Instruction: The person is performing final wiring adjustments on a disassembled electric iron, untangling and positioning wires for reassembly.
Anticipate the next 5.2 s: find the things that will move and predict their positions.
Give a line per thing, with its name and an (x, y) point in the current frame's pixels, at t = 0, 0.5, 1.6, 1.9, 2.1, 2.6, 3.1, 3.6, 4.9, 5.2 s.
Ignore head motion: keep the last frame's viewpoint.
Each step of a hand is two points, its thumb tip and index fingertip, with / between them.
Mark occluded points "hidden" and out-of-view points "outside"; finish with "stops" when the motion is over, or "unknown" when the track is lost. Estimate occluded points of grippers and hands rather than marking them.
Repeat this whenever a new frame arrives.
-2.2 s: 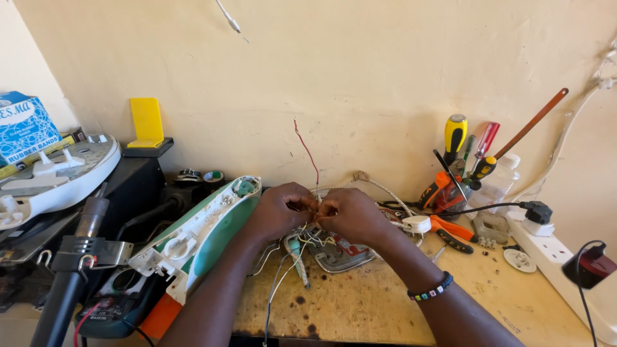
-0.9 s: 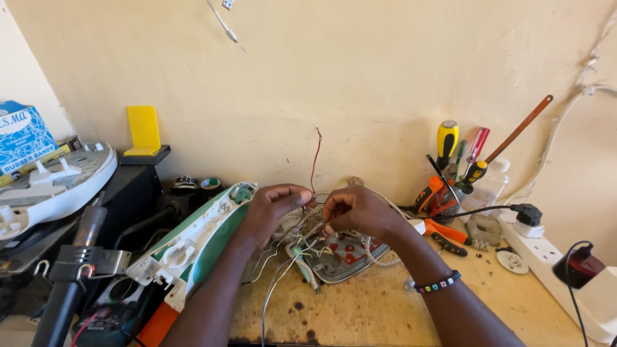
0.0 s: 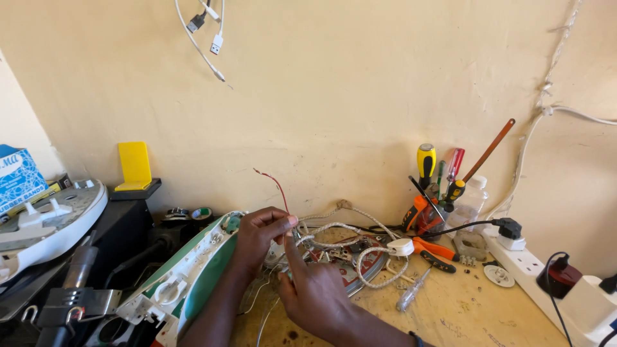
red wire with stripped end: (281, 189) (278, 201) (282, 192) (282, 191) (283, 189) (283, 186) (296, 195) (302, 190) (302, 194) (309, 202)
left hand: (296, 220)/(295, 229) (294, 220)/(291, 232) (292, 219)/(290, 238) (291, 218)/(292, 234) (293, 219)/(294, 234) (293, 216)/(295, 227) (291, 217)/(296, 231) (281, 221)/(290, 227) (296, 198)/(297, 206) (299, 202)/(301, 199)
right hand: (282, 275)/(285, 236) (290, 266)/(293, 234) (316, 259)/(302, 257) (317, 254)/(300, 232) (320, 250)/(303, 240) (343, 207)/(332, 204) (361, 215)/(350, 210) (369, 202)/(361, 198) (329, 186)/(322, 185) (327, 188)/(322, 175)

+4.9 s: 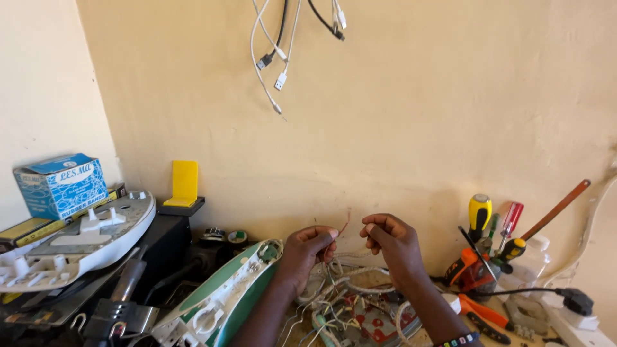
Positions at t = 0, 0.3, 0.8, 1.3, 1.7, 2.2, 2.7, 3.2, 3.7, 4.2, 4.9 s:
red wire with stripped end: (341, 230) (347, 239) (352, 240) (353, 237) (352, 241) (351, 240) (347, 239) (348, 243) (327, 239) (343, 238) (352, 247)
left hand: (336, 234)/(336, 242) (338, 239)/(340, 235) (344, 246)/(347, 238) (338, 244)/(346, 237) (340, 245)/(345, 241) (350, 246)/(352, 241) (350, 246)/(346, 237) (347, 247)/(350, 241) (325, 241)/(327, 238) (339, 244)/(341, 240) (348, 251)/(351, 245)
right hand: (371, 225)/(363, 224) (371, 228)/(365, 213) (369, 233)/(366, 229) (371, 231)/(368, 229) (369, 233)/(367, 230) (364, 237)/(363, 233) (353, 244)/(352, 240) (353, 244)/(349, 247) (387, 232)/(382, 228) (365, 240)/(366, 235) (364, 236)/(359, 236)

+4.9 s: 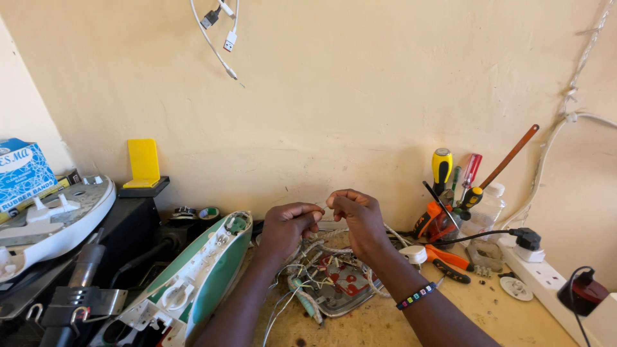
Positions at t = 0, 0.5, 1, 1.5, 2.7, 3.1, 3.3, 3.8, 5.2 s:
red wire with stripped end: (323, 211) (309, 206) (291, 191) (282, 200) (290, 195) (290, 192) (291, 193) (284, 197) (284, 194)
braided power cord with white plug: (337, 232) (337, 232) (337, 232) (337, 232) (370, 238) (352, 229) (350, 228) (343, 231) (338, 233)
left hand: (318, 215)/(321, 209) (307, 208)/(309, 203) (294, 194)/(302, 206) (278, 186)/(294, 198) (291, 198)/(301, 211) (291, 198)/(301, 211) (291, 197)/(301, 210) (283, 201)/(298, 204) (287, 200)/(296, 201)
right hand: (332, 199)/(328, 199) (348, 190)/(345, 188) (371, 184)/(364, 188) (369, 196)/(362, 199) (364, 229)/(358, 224) (345, 230)/(339, 225) (348, 231)/(341, 226) (361, 210)/(353, 206) (365, 208)/(356, 208)

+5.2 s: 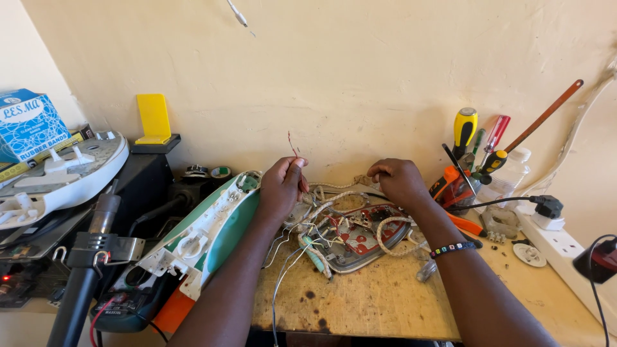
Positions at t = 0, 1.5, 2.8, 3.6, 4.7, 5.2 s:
red wire with stripped end: (296, 157) (305, 162) (307, 161) (338, 168) (363, 155) (361, 156)
braided power cord with white plug: (355, 191) (353, 174) (336, 194) (343, 192) (339, 174) (340, 185)
left hand: (300, 163)/(308, 164) (318, 185)/(314, 176) (322, 184)/(320, 186) (331, 190)/(326, 188) (299, 184)/(311, 184) (310, 194)/(328, 197)
right hand: (379, 174)/(369, 174) (357, 178)/(352, 176) (334, 193)/(335, 197) (350, 204)/(356, 207) (361, 206)/(355, 198) (357, 206)/(352, 200)

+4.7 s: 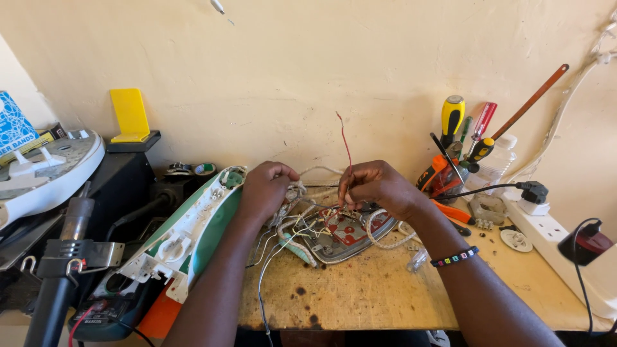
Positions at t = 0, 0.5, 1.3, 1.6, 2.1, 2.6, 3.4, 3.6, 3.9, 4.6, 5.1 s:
red wire with stripped end: (347, 148) (344, 150) (344, 146) (352, 152) (358, 157) (363, 162) (325, 140) (326, 139) (325, 138) (317, 139) (314, 138)
braided power cord with white plug: (318, 170) (317, 182) (378, 218) (378, 218) (378, 218) (378, 218) (455, 201) (450, 201) (460, 186) (405, 179) (376, 177)
left hand: (283, 180)/(295, 179) (293, 190)/(313, 192) (312, 198)/(320, 196) (329, 214)/(331, 204) (333, 207)/(336, 201) (343, 201)/(340, 202) (324, 191)/(324, 187) (323, 191)/(325, 187) (322, 190)/(323, 187) (321, 186)/(321, 181) (314, 179)/(315, 176)
right hand: (346, 200)/(340, 192) (342, 201)/(337, 195) (335, 196)/(333, 187) (330, 195)/(331, 186) (347, 163)/(340, 154) (396, 182)/(389, 181) (459, 221)/(443, 215) (471, 227)/(463, 223) (483, 221)/(468, 221) (397, 187)/(386, 186) (366, 169)/(361, 167)

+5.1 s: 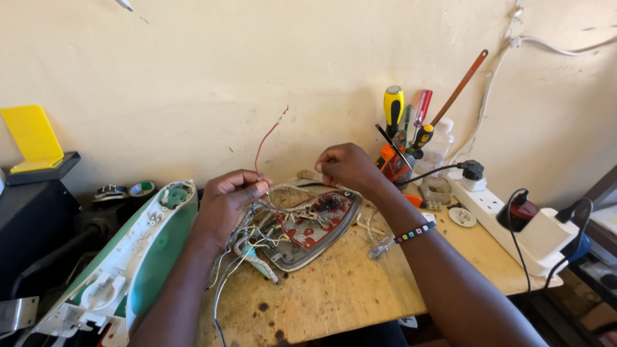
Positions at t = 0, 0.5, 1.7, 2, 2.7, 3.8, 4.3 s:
red wire with stripped end: (262, 143) (252, 153) (248, 154) (242, 159) stops
braided power cord with white plug: (326, 181) (327, 183) (284, 175) (272, 182) (235, 171) (241, 183) (238, 204)
left hand: (267, 186)/(268, 182) (263, 183)/(266, 181) (258, 200)/(273, 191) (259, 205)/(263, 191) (240, 186)/(245, 170) (248, 185)/(262, 173) (268, 184)/(273, 198)
right hand: (321, 167)/(316, 166) (329, 170)/(322, 168) (294, 173)/(291, 166) (286, 178)/(279, 173) (303, 167)/(296, 160) (324, 165)/(315, 170) (323, 162)/(313, 167)

